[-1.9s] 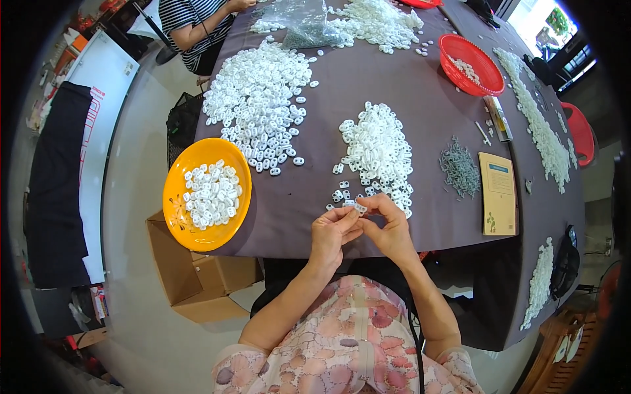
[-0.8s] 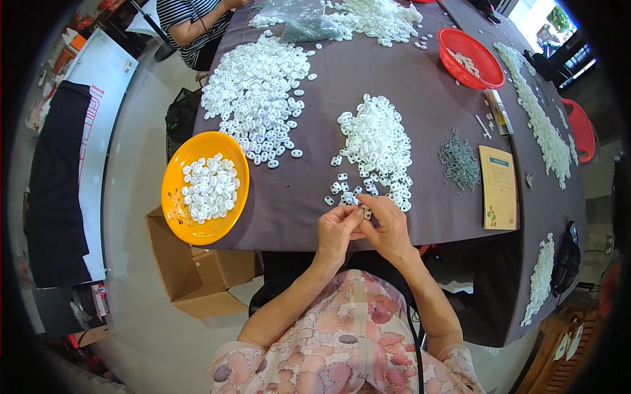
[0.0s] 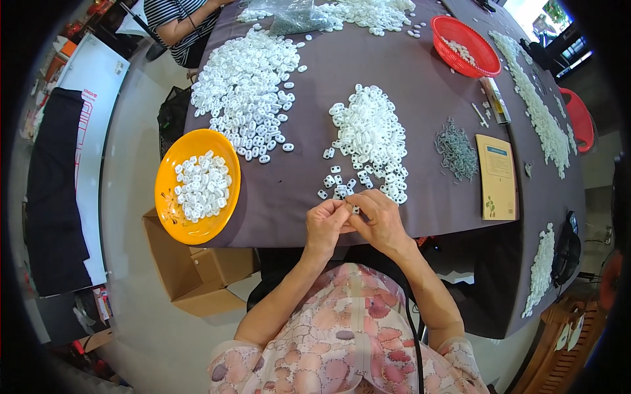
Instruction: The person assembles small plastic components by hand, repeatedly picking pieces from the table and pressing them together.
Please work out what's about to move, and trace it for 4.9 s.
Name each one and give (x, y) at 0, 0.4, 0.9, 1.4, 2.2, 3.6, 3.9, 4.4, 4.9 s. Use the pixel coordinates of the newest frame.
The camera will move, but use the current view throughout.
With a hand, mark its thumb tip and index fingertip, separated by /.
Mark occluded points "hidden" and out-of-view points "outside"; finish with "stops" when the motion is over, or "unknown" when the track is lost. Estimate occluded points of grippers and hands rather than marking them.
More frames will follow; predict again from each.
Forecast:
white oval plastic buckle: (355, 209) (356, 210) (354, 219) (351, 214) (316, 201) hidden hidden hidden hidden
left hand: (345, 204)/(351, 206) (346, 205)/(353, 208) (345, 215)/(350, 219) (344, 213)/(351, 216) (308, 201)/(315, 203) (212, 187)/(217, 196) (252, 192)/(252, 194) (327, 219)/(325, 209) (340, 217)/(337, 213)
right hand: (352, 214)/(352, 199) (353, 213)/(352, 202) (351, 222)/(350, 213) (364, 217)/(366, 204) (444, 170)/(446, 169) (448, 173)/(449, 172) (438, 179)/(438, 174) (422, 185)/(422, 181) (418, 190)/(416, 188)

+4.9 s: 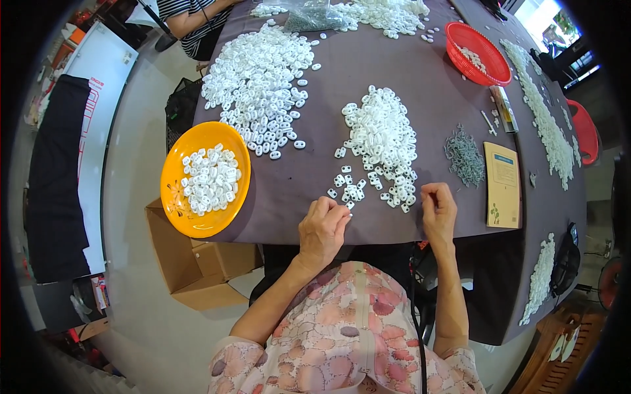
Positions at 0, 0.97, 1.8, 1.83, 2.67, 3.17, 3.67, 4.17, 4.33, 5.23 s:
white two-hole plastic insert: hidden (359, 209) (359, 211) (359, 211) (354, 212) (331, 205) (348, 202) (363, 196) (362, 198) (350, 203)
left hand: (347, 217)/(345, 213) (355, 210)/(361, 210) (356, 210)/(359, 211) (357, 210)/(359, 212) (353, 213)/(355, 211) (330, 205)/(334, 204) (348, 202)/(351, 201) (361, 198)/(362, 197) (360, 199)/(361, 199) (347, 203)/(350, 202)
right hand: (426, 194)/(424, 191) (373, 213)/(369, 209) (371, 216)/(366, 212) (371, 216)/(366, 212) (363, 215)/(362, 208) (377, 167)/(376, 164) (377, 169)/(381, 166) (385, 178)/(381, 169) (386, 180)/(381, 169) (378, 189)/(377, 176)

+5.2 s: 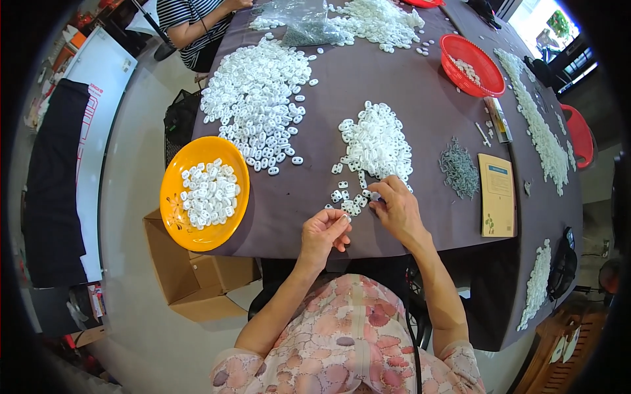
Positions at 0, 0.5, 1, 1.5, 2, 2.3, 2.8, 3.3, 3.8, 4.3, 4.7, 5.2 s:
white two-hole plastic insert: (348, 218) (354, 216) (363, 206) (364, 207) (363, 206) (363, 204) (363, 205) (364, 206) (362, 206) (362, 207) (363, 208) hidden
left hand: (345, 218)/(347, 217) (351, 215)/(353, 215) (361, 205)/(362, 205) (361, 206)/(364, 206) (362, 205)/(362, 207) (361, 205)/(363, 206) (362, 206)/(362, 208) (362, 206)/(362, 208) (361, 206)/(361, 209) (361, 207)/(361, 209) (363, 209)/(364, 210) (362, 206)/(365, 204)
right hand: (375, 204)/(374, 191) (379, 190)/(378, 183) (380, 198)/(374, 187) (377, 204)/(371, 193) (375, 203)/(370, 193) (375, 202)/(370, 192) (374, 203)/(370, 195) (374, 203)/(370, 196) (373, 204)/(368, 197) (373, 206)/(369, 197) stops

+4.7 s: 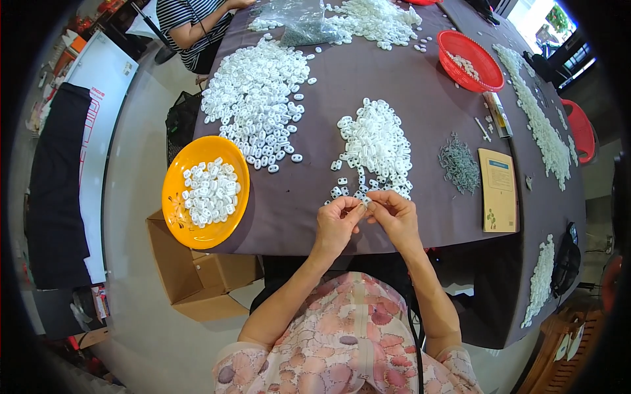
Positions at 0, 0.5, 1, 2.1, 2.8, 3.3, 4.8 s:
white oval plastic shell: (366, 200) (366, 200) (369, 204) (370, 218) hidden hidden (326, 207)
left hand: (363, 205)/(363, 206) (361, 202)/(364, 200) (367, 201)/(368, 200) (365, 219)/(365, 216) (364, 227)/(367, 222) (362, 228)/(365, 227) (319, 212)/(318, 211)
right hand: (370, 203)/(367, 195) (370, 206)/(366, 195) (371, 212)/(368, 198) (371, 225)/(370, 214) (378, 230)/(372, 223) (376, 230)/(371, 224) (445, 197)/(445, 196)

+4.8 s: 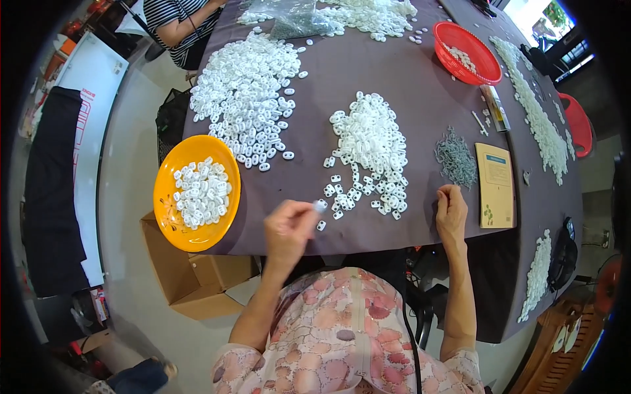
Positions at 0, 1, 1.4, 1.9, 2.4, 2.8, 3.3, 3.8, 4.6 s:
white two-hole plastic insert: (321, 226) (325, 226) (326, 229) (338, 218) (348, 225) (348, 225) (352, 227) (354, 231) (338, 221)
left hand: (312, 211)/(312, 210) (322, 229)/(322, 224) (322, 233)/(320, 228) (335, 221)/(335, 218) (345, 224)/(348, 220) (345, 222)/(343, 215) (350, 226)/(347, 218) (354, 231)/(355, 222) (336, 219)/(337, 216)
right hand: (442, 193)/(442, 192) (439, 199)/(436, 195) (412, 206)/(410, 203) (355, 225)/(351, 222) (357, 221)/(353, 221) (360, 225)/(356, 223) (363, 230)/(358, 227) (363, 229)/(363, 229) (368, 163)/(370, 156)

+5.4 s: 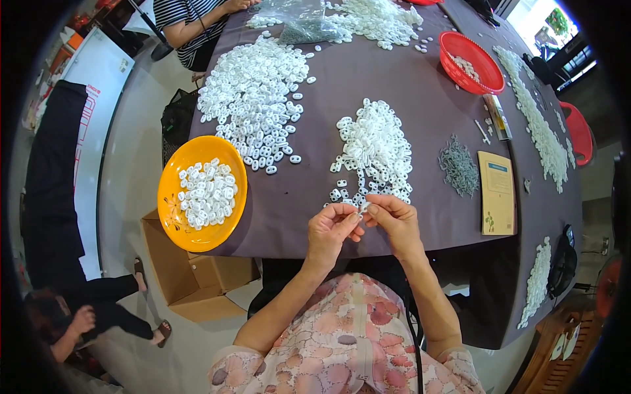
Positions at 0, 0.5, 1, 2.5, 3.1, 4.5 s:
white oval plastic shell: (366, 206) (369, 210) (367, 211) (368, 216) (367, 219) (364, 228)
left hand: (354, 215)/(357, 211) (355, 218)/(356, 214) (358, 220)/(359, 216) (364, 223)/(364, 223) (363, 224)/(365, 222) (361, 230)/(364, 225)
right hand: (371, 207)/(366, 197) (375, 215)/(373, 207) (373, 216)/(373, 207) (372, 221)/(371, 212) (373, 223)/(371, 216) (375, 231)/(371, 226)

